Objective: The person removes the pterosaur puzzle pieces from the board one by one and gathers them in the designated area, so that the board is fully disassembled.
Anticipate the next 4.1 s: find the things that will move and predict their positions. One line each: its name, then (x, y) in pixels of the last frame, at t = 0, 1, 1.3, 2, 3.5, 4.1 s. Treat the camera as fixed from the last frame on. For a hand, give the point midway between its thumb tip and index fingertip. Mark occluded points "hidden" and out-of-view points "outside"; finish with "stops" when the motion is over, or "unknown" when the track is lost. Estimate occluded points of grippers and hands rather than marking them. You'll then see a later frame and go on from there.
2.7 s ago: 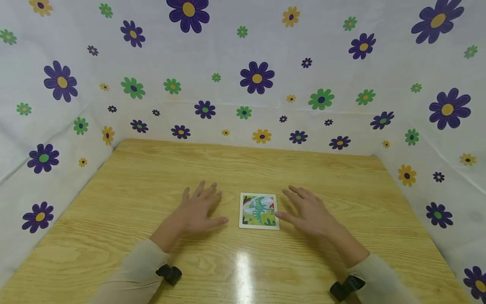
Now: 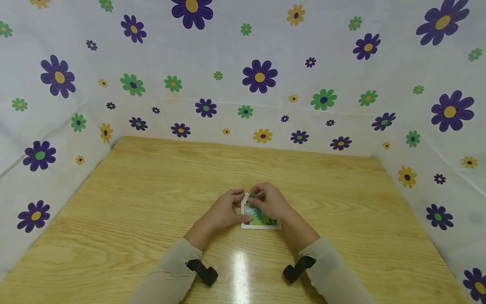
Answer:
corner puzzle piece with brown tree branch: (250, 199) (278, 195) (285, 196) (284, 198) hidden hidden
right hand: (250, 196) (281, 190) (286, 192) (282, 192) (261, 196) (260, 195)

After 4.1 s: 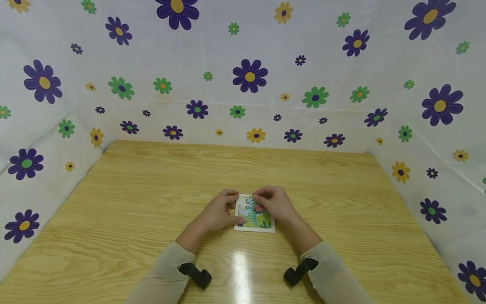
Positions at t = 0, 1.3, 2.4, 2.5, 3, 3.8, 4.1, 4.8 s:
white and teal edge puzzle piece: (253, 201) (282, 194) (291, 198) stops
pale blue corner puzzle piece: (263, 201) (263, 201) (263, 201) (263, 201) (263, 201) (261, 201) (262, 202) (282, 196)
right hand: (254, 195) (282, 190) (291, 194) (291, 194) (285, 189) (258, 203) (258, 201) (283, 190)

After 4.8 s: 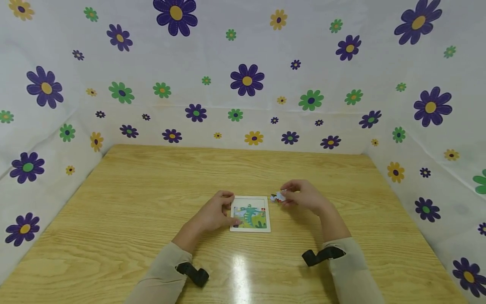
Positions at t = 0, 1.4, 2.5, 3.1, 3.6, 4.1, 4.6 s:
pale blue corner puzzle piece: (279, 197) (309, 199) hidden (309, 200) stops
right hand: (281, 191) (307, 195) (268, 194) (246, 204) (242, 209) (244, 207) (246, 203)

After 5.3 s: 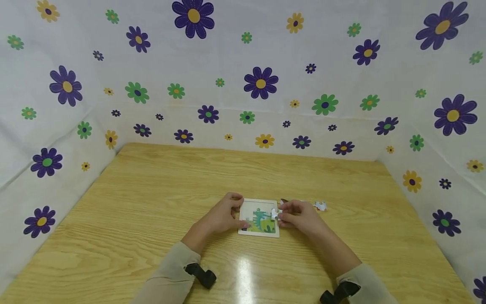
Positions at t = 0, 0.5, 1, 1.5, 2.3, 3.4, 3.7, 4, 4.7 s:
teal center puzzle piece: (259, 215) (259, 215) (259, 215) (259, 215) (259, 215) (260, 215) (261, 216) (263, 214) (280, 211)
right hand: (279, 210) (285, 211) (284, 213) (284, 213) (268, 208) (262, 209) (264, 209) (267, 207) (284, 207)

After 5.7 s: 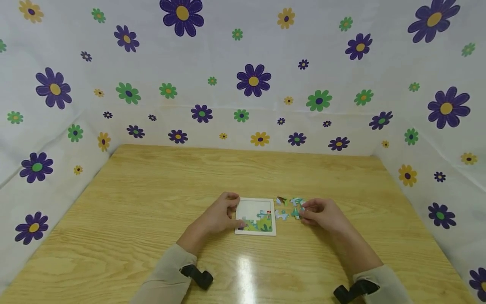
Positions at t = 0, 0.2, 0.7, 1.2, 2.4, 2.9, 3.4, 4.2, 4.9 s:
blue puzzle piece with red spot: (266, 215) (266, 215) (266, 215) (266, 215) (266, 215) (266, 216) (266, 214) (268, 214) (277, 217)
right hand: (300, 208) (300, 209) (300, 211) (297, 206) (270, 212) (271, 212) (270, 211) (271, 211) (279, 218)

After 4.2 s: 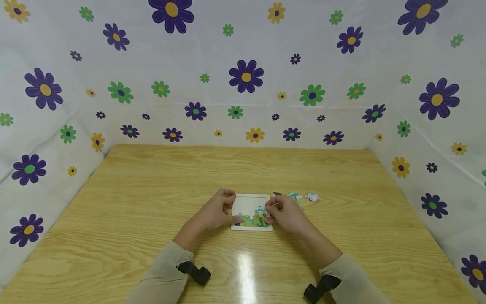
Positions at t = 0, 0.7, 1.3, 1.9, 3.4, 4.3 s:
blue puzzle piece with red spot: (264, 210) (272, 213) (296, 215) (312, 209) (312, 210) hidden
right hand: (267, 207) (275, 213) (298, 213) (313, 207) (307, 205) (278, 207)

